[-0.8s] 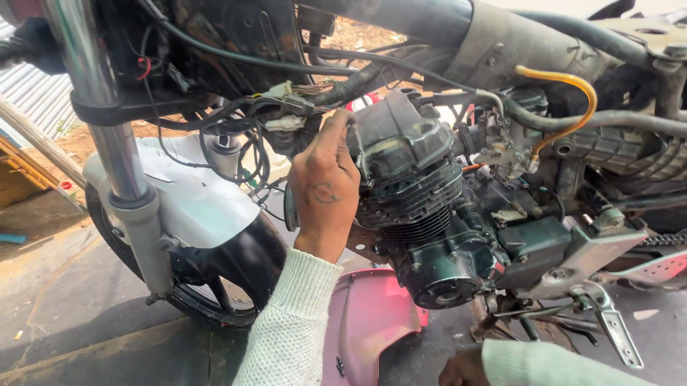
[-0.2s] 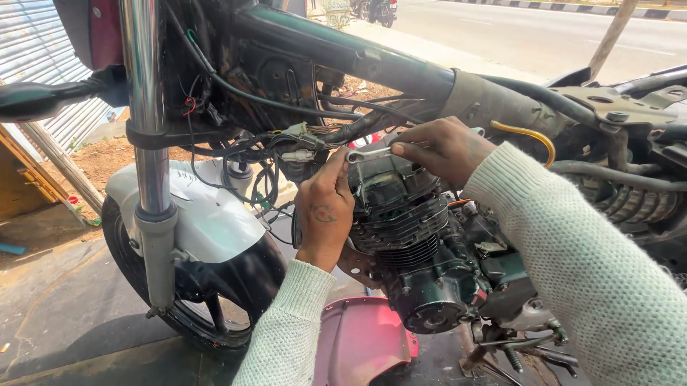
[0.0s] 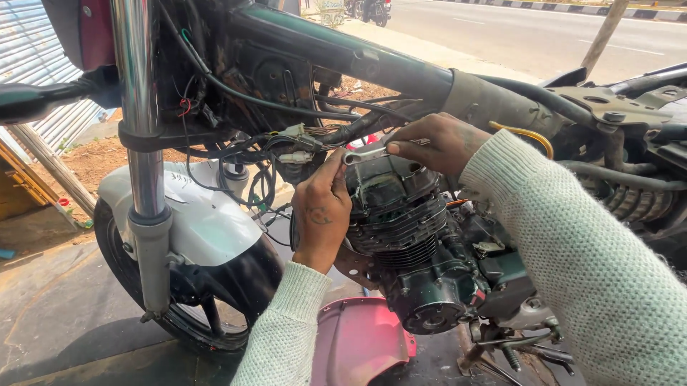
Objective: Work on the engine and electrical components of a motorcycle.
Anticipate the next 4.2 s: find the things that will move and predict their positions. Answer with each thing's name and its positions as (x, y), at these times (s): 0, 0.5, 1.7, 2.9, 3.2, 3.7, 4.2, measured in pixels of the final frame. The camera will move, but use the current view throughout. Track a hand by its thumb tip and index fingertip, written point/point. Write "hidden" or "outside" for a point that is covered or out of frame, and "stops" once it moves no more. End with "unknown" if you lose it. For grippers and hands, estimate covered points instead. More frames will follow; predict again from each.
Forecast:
silver ring spanner: (380, 151) (389, 147) (382, 146) (384, 151) (385, 153) (386, 150) (400, 160)
left hand: (341, 168)/(343, 147) (344, 166)/(345, 149) (347, 169)/(351, 151) (348, 166)/(358, 151) (349, 166)/(360, 153) (342, 155)/(365, 156) (342, 160)/(364, 150)
right hand: (390, 148)/(390, 146) (397, 145)/(406, 148) (392, 152)/(398, 144) (393, 151)/(405, 154) (395, 155)/(414, 160) (398, 148)/(403, 146) (414, 171)/(407, 149)

